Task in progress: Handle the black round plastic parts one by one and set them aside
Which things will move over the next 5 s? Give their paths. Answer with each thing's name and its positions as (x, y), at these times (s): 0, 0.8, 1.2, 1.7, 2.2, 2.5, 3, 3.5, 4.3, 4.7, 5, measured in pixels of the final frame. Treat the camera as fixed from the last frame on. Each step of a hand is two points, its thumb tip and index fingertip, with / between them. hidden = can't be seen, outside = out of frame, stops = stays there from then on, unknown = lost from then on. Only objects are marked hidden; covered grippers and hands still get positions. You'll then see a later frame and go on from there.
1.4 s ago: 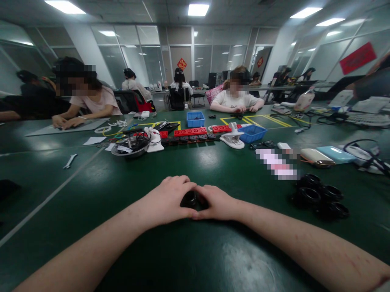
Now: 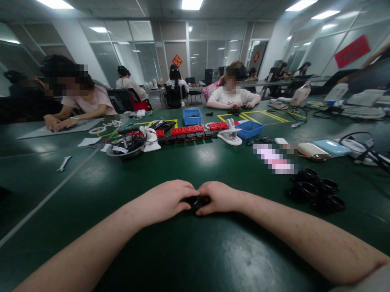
left hand: (190, 207)/(203, 198) (195, 212)/(206, 199) (195, 212)/(206, 201) (202, 210)/(197, 197) (193, 212)/(207, 198) (195, 211)/(201, 199) (199, 210)/(197, 195) (197, 213)/(194, 199) (189, 212)/(204, 199) (193, 211)/(191, 199) (199, 198)/(184, 194)
right hand: (198, 216)/(197, 205) (205, 216)/(197, 206) (205, 218)/(197, 206) (198, 220)/(192, 200) (203, 221)/(194, 203) (197, 219)/(193, 203) (196, 219)/(189, 198) (198, 216)/(191, 204) (196, 218)/(192, 205) (192, 220)/(193, 205) (187, 219)/(197, 206)

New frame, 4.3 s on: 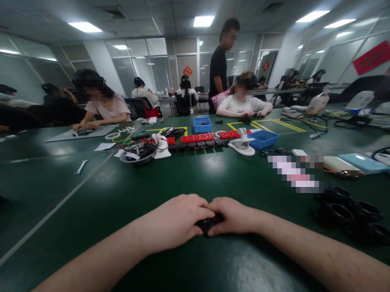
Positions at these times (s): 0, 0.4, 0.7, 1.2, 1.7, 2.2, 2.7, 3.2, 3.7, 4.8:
black plastic ring cap: (206, 224) (207, 218) (205, 218) (201, 218) (202, 219) (187, 191) (181, 192) (179, 208) hidden (180, 208)
black round plastic threaded body: (210, 228) (212, 222) (210, 223) (206, 225) (207, 226) (206, 222) (204, 220) (204, 220) (204, 222) (142, 224)
left hand: (204, 232)/(220, 218) (207, 229)/(205, 216) (214, 215)/(196, 209) (199, 232)/(213, 216) (204, 237)/(210, 213) (192, 202)/(196, 181) (182, 200)/(180, 194) (181, 216)/(191, 196) (200, 242)/(206, 207) (143, 232)/(146, 218)
right hand: (210, 238)/(205, 222) (205, 240)/(206, 222) (199, 238)/(210, 223) (205, 234)/(203, 219) (202, 240)/(201, 216) (206, 239)/(201, 215) (204, 236)/(200, 213) (204, 237)/(200, 213) (210, 202)/(204, 201) (207, 213)/(205, 210)

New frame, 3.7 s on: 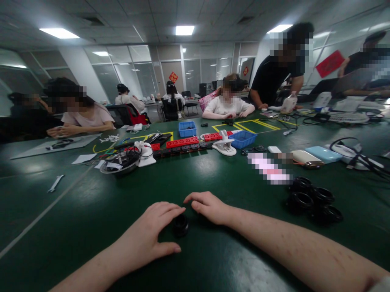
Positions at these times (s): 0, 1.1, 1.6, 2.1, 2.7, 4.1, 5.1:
black plastic ring cap: hidden (161, 214) (161, 214) (161, 214) (161, 214) hidden (59, 195)
black round plastic threaded body: (181, 225) (120, 237) (93, 213) (94, 204) (94, 194) stops
left hand: (176, 246)/(184, 210) (121, 245)/(126, 230) (100, 210)/(97, 204) unknown
right hand: (187, 205)/(183, 205) (185, 216)/(185, 213) (184, 218)/(185, 215) stops

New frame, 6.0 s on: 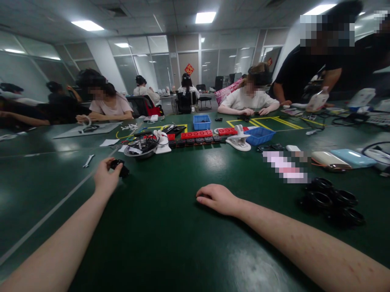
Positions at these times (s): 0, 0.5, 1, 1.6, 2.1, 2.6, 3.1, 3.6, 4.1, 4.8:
black round plastic part with cap: (321, 184) (321, 184) (321, 184) (321, 184) (321, 184) (321, 184) (321, 184) (301, 181) (229, 191) (201, 169)
left hand: (121, 163)/(113, 158) (128, 166)/(124, 162) (131, 166)/(124, 158) (220, 261)/(210, 261) (213, 254)/(196, 251) (218, 250)/(210, 250) (218, 250)/(213, 251) (219, 249)/(214, 252) (216, 247)/(209, 252) (214, 245)/(207, 249)
right hand: (197, 200)/(197, 199) (199, 201)/(198, 199) (200, 202)/(199, 199) (209, 192)/(205, 190) (344, 178)/(336, 172) (324, 206)/(321, 187) (325, 176)/(333, 172) (292, 181)/(299, 180) (224, 193)/(230, 186) (196, 171)/(200, 166)

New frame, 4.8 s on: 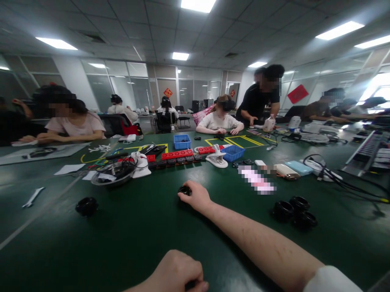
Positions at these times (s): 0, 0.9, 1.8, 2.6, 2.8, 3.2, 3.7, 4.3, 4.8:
black round plastic part with cap: (185, 192) (188, 192) (188, 192) (194, 211) (198, 229) (198, 234) (197, 236) (197, 234) (200, 234)
left hand: (204, 282)/(196, 290) (196, 263)/(190, 272) (197, 264)/(191, 272) (192, 261)/(197, 250) (190, 254)/(194, 227) (187, 247)/(198, 226) (195, 248)/(197, 231) (186, 242)/(204, 234) (200, 250)/(209, 232)
right hand: (179, 194)/(183, 189) (182, 197)/(183, 186) (182, 197)/(183, 186) (187, 222)/(188, 207) (190, 250)/(189, 226) (202, 260)/(188, 236) (195, 263)/(194, 234) (195, 264)/(194, 235) (193, 262)/(188, 235)

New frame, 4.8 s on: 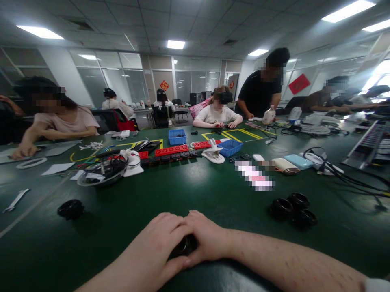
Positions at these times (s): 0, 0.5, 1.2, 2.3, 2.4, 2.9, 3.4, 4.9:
left hand: (186, 261)/(197, 239) (181, 253)/(191, 244) (173, 249)/(201, 251) (175, 258)/(199, 241) (172, 253)/(199, 248) (189, 247)/(183, 238) (174, 253)/(198, 248) (175, 263)/(195, 229)
right hand: (181, 271)/(177, 240) (181, 272)/(186, 240) (182, 272)/(185, 240) (181, 272)/(178, 239) (182, 272)/(184, 240) (182, 269)/(180, 238) (187, 264)/(184, 244) (191, 267)/(171, 233)

